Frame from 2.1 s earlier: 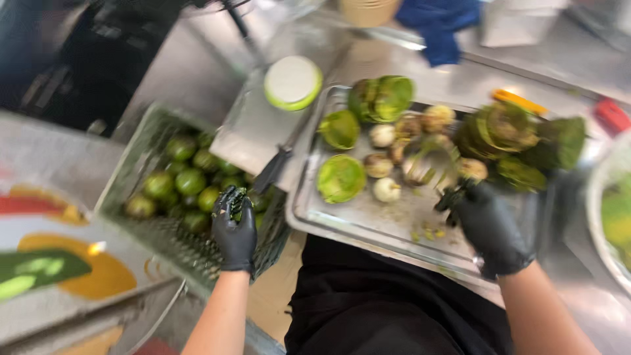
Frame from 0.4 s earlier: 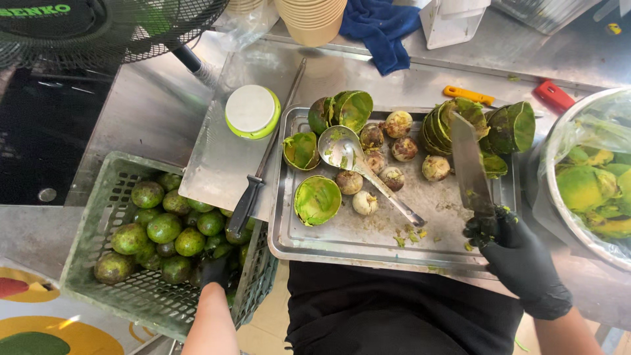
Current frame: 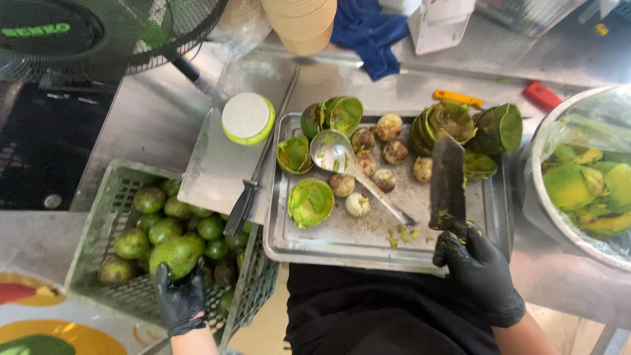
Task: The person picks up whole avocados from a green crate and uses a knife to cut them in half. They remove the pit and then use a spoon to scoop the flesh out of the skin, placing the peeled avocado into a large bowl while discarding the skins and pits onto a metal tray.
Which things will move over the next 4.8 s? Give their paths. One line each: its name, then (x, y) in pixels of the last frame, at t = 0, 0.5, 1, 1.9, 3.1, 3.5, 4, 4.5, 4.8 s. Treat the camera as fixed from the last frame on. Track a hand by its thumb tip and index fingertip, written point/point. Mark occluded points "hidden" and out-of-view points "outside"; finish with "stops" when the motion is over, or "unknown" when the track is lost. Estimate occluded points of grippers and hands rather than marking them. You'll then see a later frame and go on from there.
black-handled kitchen knife: (449, 202) (409, 208) (415, 206) (412, 217) (414, 226) (421, 219) (425, 209) (440, 232) (438, 243)
green avocado with skin: (175, 255) (360, 197) (373, 195) (374, 197) (371, 200) (381, 211) (402, 219) (395, 214) (399, 230)
left hand: (161, 266)/(168, 250) (336, 203)/(346, 166) (342, 184)/(371, 167) (384, 200)/(376, 184) (380, 207)/(362, 175) (397, 217)/(373, 185) (418, 249)/(396, 179) (412, 242)/(376, 186) (422, 270)/(398, 192)
right hand: (446, 239)/(442, 232) (414, 242)/(421, 239) (423, 246)/(427, 240) (420, 258)/(425, 248) (420, 253)/(418, 242) (422, 249)/(421, 233) (421, 239)/(416, 252) (423, 260)/(422, 250) (432, 278)/(430, 245)

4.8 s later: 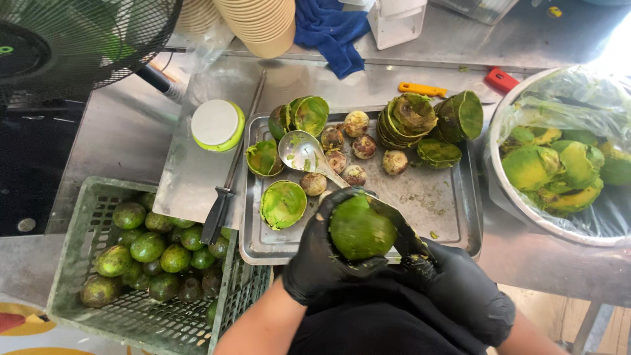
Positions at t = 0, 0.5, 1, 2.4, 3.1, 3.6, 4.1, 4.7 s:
black-handled kitchen knife: (404, 237) (400, 231) (404, 242) (405, 245) (417, 192) (424, 193) stops
green avocado with skin: (362, 227) (364, 227) (355, 231) (366, 239) (351, 218) (379, 229) (342, 222) (349, 222)
yellow-fleshed avocado half: hidden hidden hidden hidden hidden hidden (415, 225) (419, 208)
round avocado pit: hidden hidden hidden hidden hidden hidden (345, 218) (363, 223)
left hand: (385, 264)/(358, 191) (361, 252)/(352, 195) (367, 268)/(367, 199) (392, 265)/(363, 206) (327, 206)/(346, 194) (393, 251)/(375, 201) (335, 221)/(343, 198) (366, 230)/(346, 201)
right hand: (404, 271)/(401, 240) (399, 260)/(394, 252) (413, 279)/(408, 256) (406, 276)/(406, 251) (429, 214)/(441, 194) (394, 252)/(391, 214) (427, 228)/(424, 203) (361, 246)/(365, 212)

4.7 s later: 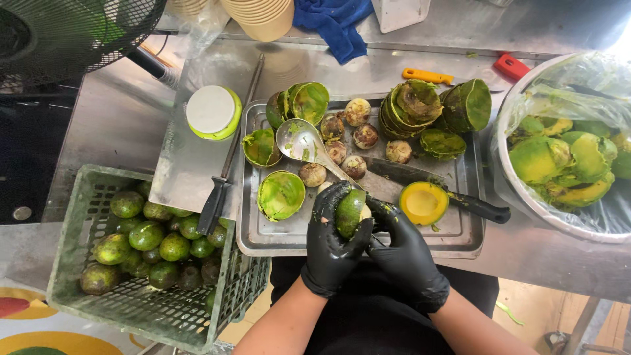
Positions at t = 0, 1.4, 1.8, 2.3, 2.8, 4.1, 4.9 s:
green avocado with skin: (350, 212) (341, 196) (330, 204) (333, 206) (328, 199) (339, 214) (339, 218)
round avocado pit: (365, 213) (433, 145) (437, 152) stops
left hand: (368, 221)/(347, 191) (312, 190)/(327, 168) (309, 203)/(310, 176) (321, 211)/(314, 181) (320, 206)/(315, 178) (349, 243)/(327, 200) (346, 240)/(331, 202)
right hand: (363, 236)/(367, 201) (428, 154)/(434, 125) (355, 200)/(356, 181) (337, 202)/(343, 189) (357, 196)/(355, 186) (360, 211)/(348, 212) (358, 218)/(344, 212)

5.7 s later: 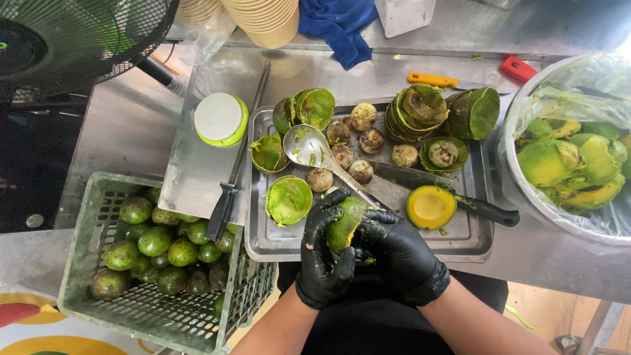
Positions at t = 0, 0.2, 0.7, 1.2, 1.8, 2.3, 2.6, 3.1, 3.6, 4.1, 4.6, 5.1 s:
large metal spoon: (317, 156) (317, 156) (317, 156) (317, 156) (317, 156) (317, 156) (317, 156) (317, 156) (317, 156) (317, 156) (316, 160) (338, 153)
green avocado with skin: (344, 224) (347, 228) (343, 229) (328, 216) (332, 222) (323, 209) (326, 212) (336, 218) (336, 227) (310, 209) (296, 226) (292, 222)
left hand: (353, 247)/(338, 210) (359, 250)/(345, 215) (357, 246)/(342, 218) (319, 222)/(320, 194) (331, 238)/(325, 205) (291, 203)/(313, 184) (324, 214)/(320, 186) (336, 236)/(327, 196) (343, 242)/(333, 210) (284, 203)/(301, 185) (302, 248)/(292, 231) (276, 240)/(287, 205)
right hand: (365, 227)/(350, 214) (366, 226)/(348, 209) (365, 224)/(342, 216) (351, 218)/(338, 216) (354, 220)/(344, 221) (419, 152)/(413, 136) (403, 176)/(394, 154) (348, 221)/(342, 229) (353, 226)/(345, 230) (419, 193)/(429, 185) (345, 193)/(353, 176) (367, 188)/(360, 161)

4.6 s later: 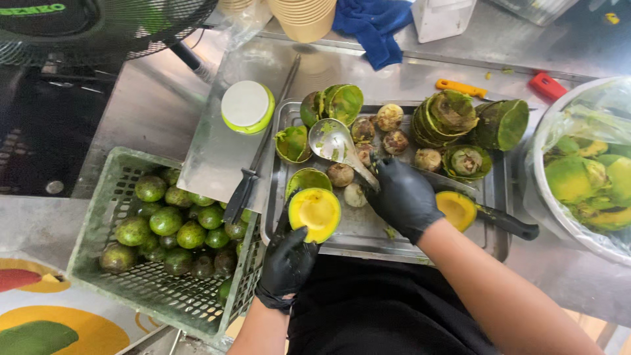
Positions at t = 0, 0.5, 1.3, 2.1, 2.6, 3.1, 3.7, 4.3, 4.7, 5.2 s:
large metal spoon: (341, 151) (360, 146) (372, 196) (387, 197) (388, 199) (388, 196) (388, 192) (380, 200) (390, 202) (388, 182)
green avocado with skin: (314, 214) (310, 211) (333, 208) (355, 209) (361, 205) (349, 201) (339, 205) (343, 205) (357, 208) (362, 192)
left hand: (318, 237)/(311, 218) (293, 227)/(306, 194) (365, 224)/(323, 185) (371, 222)/(355, 183) (377, 210)/(361, 179) (363, 211)/(355, 176) (354, 216)/(337, 179) (357, 212)/(343, 179) (358, 212)/(361, 179) (353, 188)/(351, 168)
right hand: (363, 188)/(373, 171) (386, 185)/(381, 158) (385, 227)/(383, 212) (391, 222)/(391, 216) (390, 229)/(391, 219) (392, 223)/(393, 217) (386, 221)/(389, 214) (371, 229)/(375, 217) (373, 227)/(375, 215) (385, 208)/(386, 202)

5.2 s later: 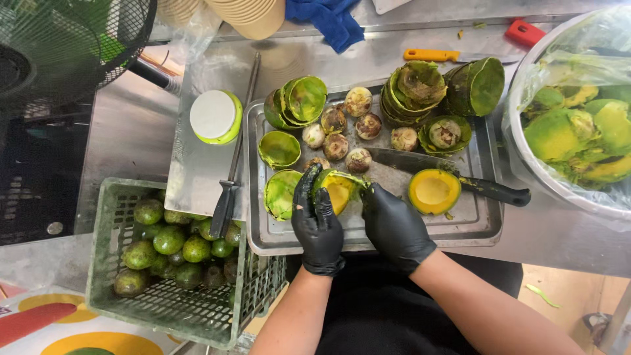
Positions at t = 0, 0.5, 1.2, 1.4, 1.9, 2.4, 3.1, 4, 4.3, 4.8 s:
large metal spoon: (348, 181) (349, 184) (353, 196) (358, 201) (537, 143) (629, 117) (383, 192) (365, 200) (371, 207) (375, 214)
green avocado with skin: (332, 192) (332, 190) (333, 201) (339, 204) (333, 188) (376, 184) (355, 200) (351, 198) (358, 202) (368, 217)
peeled avocado flesh half: hidden hidden hidden hidden (556, 171) (602, 169) stops
left hand: (323, 190)/(318, 170) (316, 180)/(318, 165) (307, 180)/(331, 172) (312, 181)/(332, 175) (310, 187)/(321, 166) (363, 205)/(358, 160) (352, 196)/(353, 177) (353, 203)/(339, 175) (353, 200)/(354, 178) (352, 198)/(372, 190)
right hand: (364, 202)/(366, 195) (357, 207)/(362, 196) (364, 215)/(364, 203) (365, 220)/(368, 216) (561, 212)/(550, 199) (596, 209)/(578, 205) (413, 215)/(414, 204) (380, 226)/(380, 217) (388, 226)/(388, 219) (387, 232)/(393, 234)

